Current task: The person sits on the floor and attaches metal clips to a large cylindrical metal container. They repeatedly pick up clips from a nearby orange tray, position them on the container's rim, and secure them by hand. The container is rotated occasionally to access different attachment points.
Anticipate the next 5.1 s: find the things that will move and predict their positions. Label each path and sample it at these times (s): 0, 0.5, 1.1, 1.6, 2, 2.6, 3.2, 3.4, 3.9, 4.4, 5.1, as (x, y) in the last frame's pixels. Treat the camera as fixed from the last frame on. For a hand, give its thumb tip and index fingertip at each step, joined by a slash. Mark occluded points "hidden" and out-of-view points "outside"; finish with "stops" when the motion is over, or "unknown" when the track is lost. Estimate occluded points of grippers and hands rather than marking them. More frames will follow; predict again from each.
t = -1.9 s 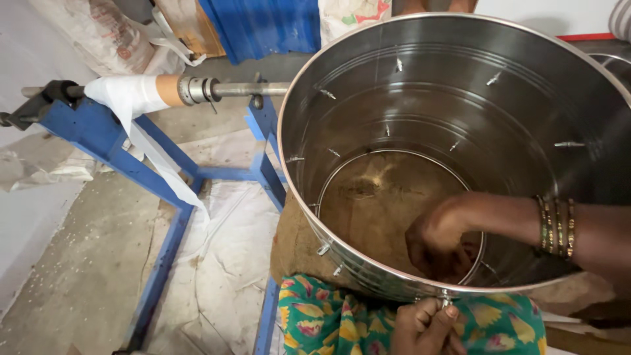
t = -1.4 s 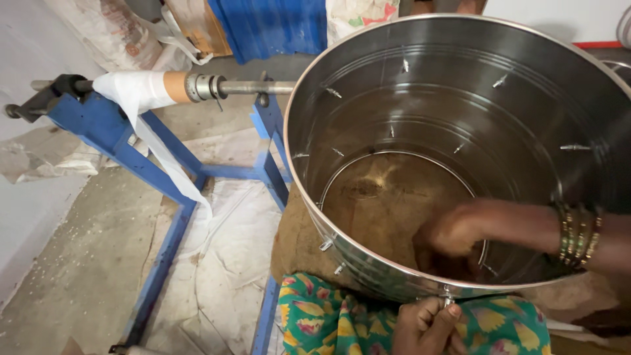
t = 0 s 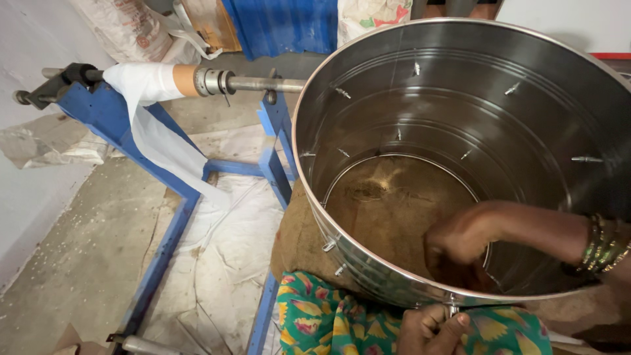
left hand: (466, 313)/(467, 336) (467, 313)/(467, 332) (468, 317)/(466, 337) (468, 322)/(467, 337) (471, 327)/(473, 336) (475, 331)/(480, 331) (476, 330)/(480, 335) (475, 331)/(478, 337) (476, 331)/(478, 334) (475, 330)/(477, 334) (473, 327)/(475, 337)
right hand: (449, 285)/(450, 288) (448, 283)/(456, 288) (449, 285)/(454, 289) (462, 278)/(456, 286) (465, 281)/(459, 289) (465, 283)/(458, 291) (460, 283)/(458, 290) (450, 281)/(456, 292) (468, 297)/(466, 296) (461, 298)/(470, 296) (453, 299)/(469, 301)

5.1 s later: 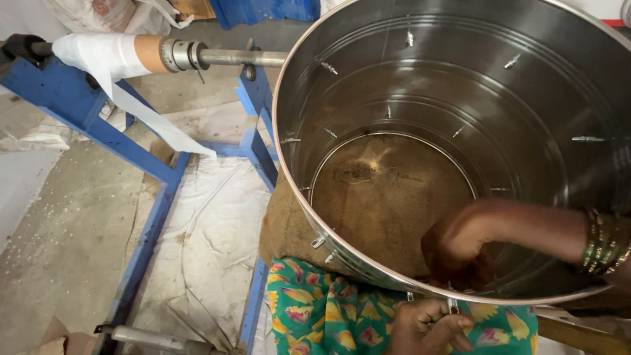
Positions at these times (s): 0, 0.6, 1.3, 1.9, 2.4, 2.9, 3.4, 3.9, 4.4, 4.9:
left hand: (463, 316)/(464, 325) (466, 316)/(467, 323) (467, 317)/(465, 327) (468, 320)/(464, 327) (469, 320)/(465, 328) (465, 317)/(465, 320) (462, 317)/(462, 321) (464, 319)/(460, 318) (461, 319)/(464, 319) (483, 334)/(467, 314)
right hand: (443, 288)/(459, 288) (444, 286)/(454, 287) (438, 295)/(446, 295) (446, 291)/(453, 290) (449, 295)/(456, 292) (447, 288)/(454, 288) (451, 288)/(457, 289) (451, 284)/(456, 285) (446, 283)/(448, 282) (439, 184)/(444, 171)

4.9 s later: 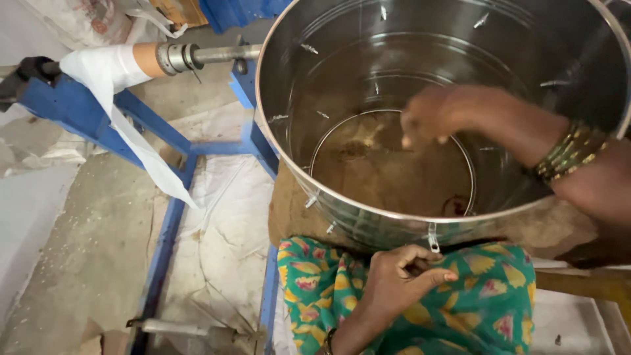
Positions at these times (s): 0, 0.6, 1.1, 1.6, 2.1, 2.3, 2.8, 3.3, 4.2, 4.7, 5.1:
large shiny steel cylindrical drum shell: (434, 113) (434, 113) (434, 113) (409, 125) (374, 119) (348, 125) (337, 141) (335, 164) (250, 200) (269, 209) (354, 186)
left hand: (449, 272)/(438, 259) (370, 266)/(365, 252) (392, 178)/(370, 146) (430, 204)/(384, 188) (382, 246)/(362, 207) (343, 258)/(335, 223) (344, 320)/(338, 279) (283, 332)/(272, 301) (129, 320)/(128, 310) (142, 304)/(147, 296) (206, 267)/(212, 261)
right hand: (406, 146)/(413, 136) (444, 120)/(441, 105) outside/(619, 77) outside/(621, 118) (628, 167)/outside (614, 183)/(629, 107) (501, 250)/(520, 208) outside (488, 209)/(470, 203) (505, 249)/(482, 248) outside/(599, 270)

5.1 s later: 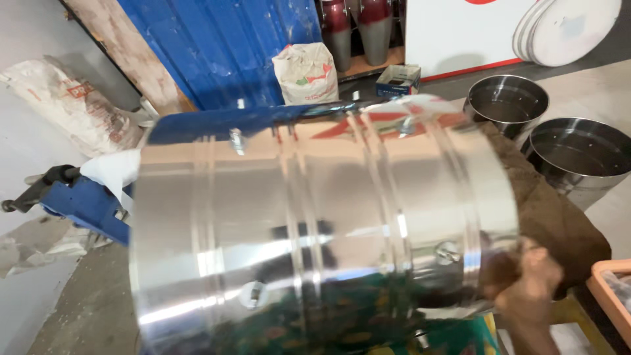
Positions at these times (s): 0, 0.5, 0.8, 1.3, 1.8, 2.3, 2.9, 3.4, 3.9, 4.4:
large shiny steel cylindrical drum shell: (323, 227) (379, 195) (383, 183) (377, 173) (360, 189) (379, 209) (383, 201) (347, 173) (353, 165) (357, 157)
left hand: (187, 313)/(194, 309) (236, 282)/(247, 282) (251, 256)/(260, 269) (260, 249)/(268, 262) (258, 257)/(259, 245) (273, 301)/(282, 301) (270, 279)/(276, 283) (296, 199)/(271, 185) (304, 156)/(287, 156) (304, 143)/(288, 122)
right hand: (535, 246)/(497, 247) (550, 228)/(531, 235) (534, 202)/(531, 213) (475, 227)/(471, 202) (473, 231)/(466, 211) (467, 153)/(459, 135) (459, 156)/(463, 124) (428, 109)/(432, 91) (421, 110)/(417, 93) (454, 183)/(453, 167)

